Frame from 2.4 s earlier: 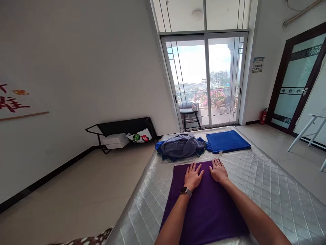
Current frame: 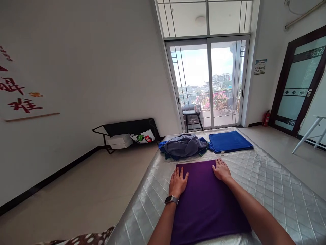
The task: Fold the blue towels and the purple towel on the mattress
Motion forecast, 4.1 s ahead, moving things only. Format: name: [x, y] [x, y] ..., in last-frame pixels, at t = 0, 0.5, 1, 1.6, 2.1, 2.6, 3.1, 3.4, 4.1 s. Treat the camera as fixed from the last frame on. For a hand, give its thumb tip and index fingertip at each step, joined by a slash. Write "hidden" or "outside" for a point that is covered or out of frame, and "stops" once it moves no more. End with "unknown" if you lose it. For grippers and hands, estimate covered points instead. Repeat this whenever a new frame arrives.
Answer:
left hand: [187, 173]/[181, 167] [207, 171]/[203, 165] [183, 183]/[176, 176] [188, 183]/[182, 175] [209, 205]/[203, 189] [180, 216]/[173, 202] [209, 206]/[204, 190] [176, 218]/[171, 202] [205, 194]/[206, 185]
right hand: [212, 165]/[216, 158] [212, 165]/[216, 158] [212, 165]/[216, 158] [217, 185]/[220, 174] [217, 184]/[220, 173] [221, 194]/[223, 181] [223, 207]/[224, 191] [223, 208]/[224, 192] [215, 180]/[217, 171]

